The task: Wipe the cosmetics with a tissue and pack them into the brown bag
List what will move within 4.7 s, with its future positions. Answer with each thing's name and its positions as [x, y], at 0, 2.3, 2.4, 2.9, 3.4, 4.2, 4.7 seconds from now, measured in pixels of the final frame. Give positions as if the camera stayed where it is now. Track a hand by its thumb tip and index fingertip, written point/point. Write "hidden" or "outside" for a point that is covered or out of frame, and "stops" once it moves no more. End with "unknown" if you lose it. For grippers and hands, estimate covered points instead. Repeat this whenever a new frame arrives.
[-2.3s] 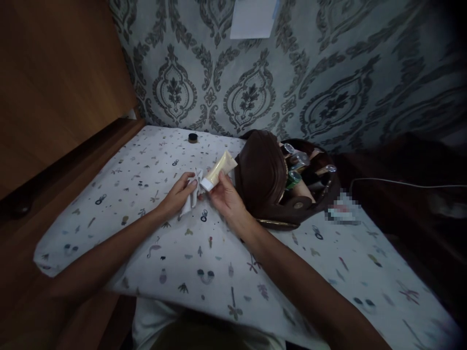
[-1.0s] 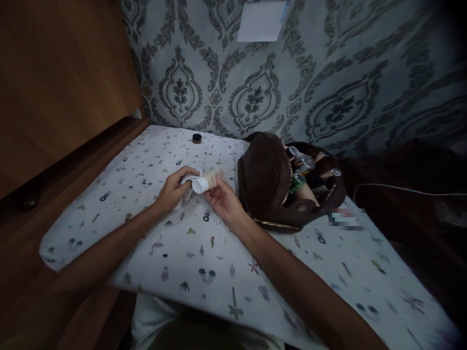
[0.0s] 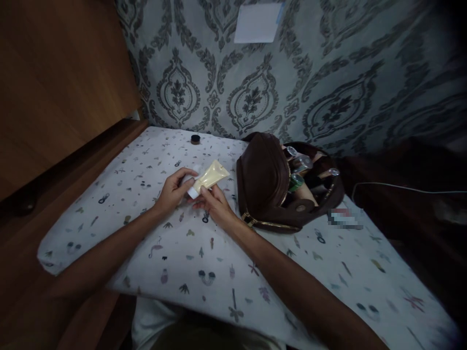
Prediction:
pale yellow tube with white cap: [209, 178] [245, 173] [294, 173] [442, 142] [342, 132] [401, 115] [337, 128]
white tissue: [185, 187] [195, 187] [197, 186] [197, 189] [196, 188] [201, 187] [201, 188]
left hand: [193, 178]/[196, 175] [196, 182]/[192, 178] [198, 184]/[194, 181] [198, 185]/[192, 183] [196, 186]/[190, 184] [204, 186]/[195, 184] [201, 186]/[195, 184]
right hand: [201, 188]/[199, 184] [237, 209]/[235, 188] [288, 212]/[279, 186] [458, 162]/[422, 150] [349, 137]/[347, 132] [427, 109]/[438, 114] [352, 123]/[368, 128]

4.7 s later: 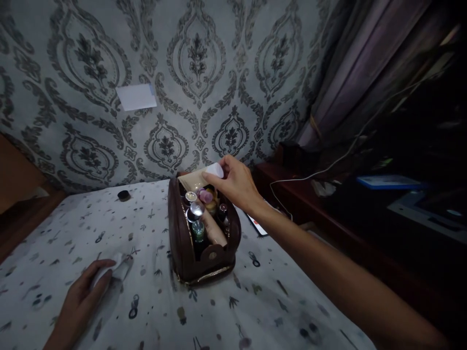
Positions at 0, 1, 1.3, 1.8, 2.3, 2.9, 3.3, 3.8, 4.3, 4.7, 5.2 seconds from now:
pale yellow tube with white cap: [200, 178] [190, 185] [190, 184] [188, 179] [184, 187] [184, 189] hidden hidden hidden hidden hidden
white tissue: [118, 267] [118, 268] [119, 269] [118, 271] [118, 272] [117, 271] [107, 264] [117, 236] [123, 219] [102, 289] [107, 284]
small jar with black lid: [124, 195] [124, 195] [124, 195] [124, 195] [124, 195] [124, 195] [124, 195] [124, 195] [127, 201] [128, 252] [126, 268]
left hand: [112, 270]/[113, 264] [112, 270]/[113, 265] [111, 271]/[113, 266] [112, 272]/[114, 266] [112, 271]/[114, 266] [111, 272]/[113, 266] [106, 251]/[113, 251] [126, 196]/[119, 190] [132, 205]/[129, 199] [125, 268]/[135, 243] [115, 266]/[133, 256]
right hand: [205, 173]/[219, 173] [184, 174]/[193, 186] [188, 185]/[188, 178] [185, 175]/[188, 172] [182, 188]/[183, 190] [182, 191]/[185, 194] [172, 199]/[168, 203] [101, 272]/[110, 277] [124, 254]/[126, 250] [126, 249]/[131, 245] [111, 284]/[127, 259]

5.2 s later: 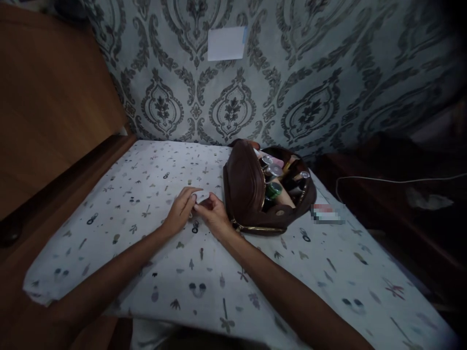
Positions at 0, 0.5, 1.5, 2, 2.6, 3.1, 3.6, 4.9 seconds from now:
small jar with black lid: [195, 201] [199, 199] [203, 195] [201, 198] [200, 195] [194, 196] [197, 198] [195, 202]
left hand: [198, 193]/[205, 193] [192, 193]/[194, 199] [194, 194]/[194, 197] unknown
right hand: [192, 205]/[198, 194] [206, 193]/[204, 196] [195, 201]/[210, 196] [205, 194]/[200, 205] [200, 197]/[203, 192] [196, 200]/[198, 190] [199, 198]/[197, 194] [196, 205]/[197, 199]

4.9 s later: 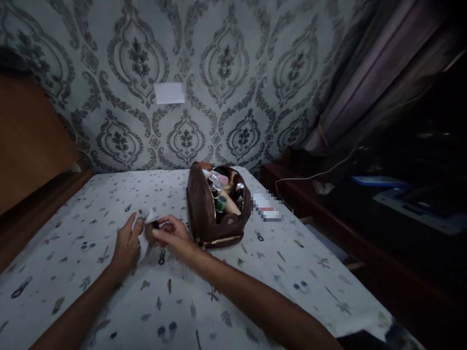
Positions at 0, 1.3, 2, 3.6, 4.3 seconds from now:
white tissue: [144, 228] hidden [163, 240] [132, 226] [132, 226]
small jar with black lid: [153, 228] [236, 177] [231, 189] stops
right hand: [152, 231]/[158, 225] [235, 177]/[232, 165] [228, 197]/[223, 186] unknown

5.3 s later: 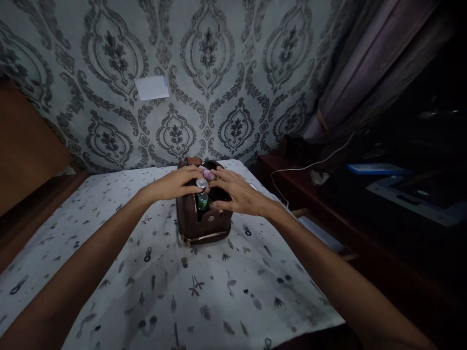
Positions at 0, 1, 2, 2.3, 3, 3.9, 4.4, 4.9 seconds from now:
long peach cosmetic tube: [213, 201] [213, 201] [205, 188] [201, 171] [201, 161] [203, 178] [205, 183] [207, 180]
left hand: [204, 188]/[209, 183] [204, 188]/[208, 183] [195, 170]/[198, 173] [192, 153]/[192, 158] [182, 145]/[184, 146] [188, 164]/[203, 167] [196, 165]/[204, 164] [204, 163]/[199, 170]
right hand: [213, 204]/[207, 190] [224, 210]/[215, 203] [214, 199]/[212, 189] [214, 200]/[212, 181] [222, 176]/[217, 173] [206, 185]/[205, 178] [203, 193]/[203, 180] [213, 186]/[208, 177]

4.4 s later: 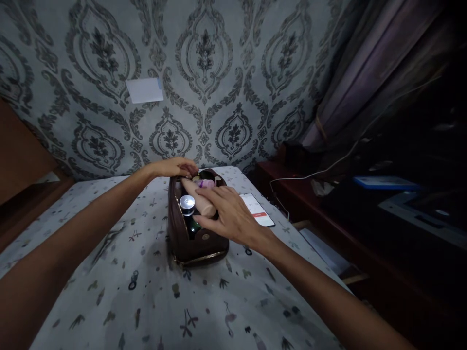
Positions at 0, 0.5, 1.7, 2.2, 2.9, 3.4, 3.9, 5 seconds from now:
long peach cosmetic tube: [199, 197] [201, 194] [209, 191] [205, 186] [208, 183] [192, 192] [193, 190] [197, 195]
left hand: [190, 175]/[198, 173] [198, 173]/[193, 180] [190, 166]/[194, 170] [182, 176]/[196, 176] [187, 168]/[192, 168] [183, 166]/[189, 171] [181, 168]/[187, 171] [180, 177]/[189, 182]
right hand: [196, 211]/[197, 195] [208, 203]/[202, 192] [222, 195]/[222, 186] [209, 194]/[212, 186] [212, 185]/[211, 180] [200, 207]/[193, 194] [204, 217]/[194, 198] [206, 213]/[194, 198]

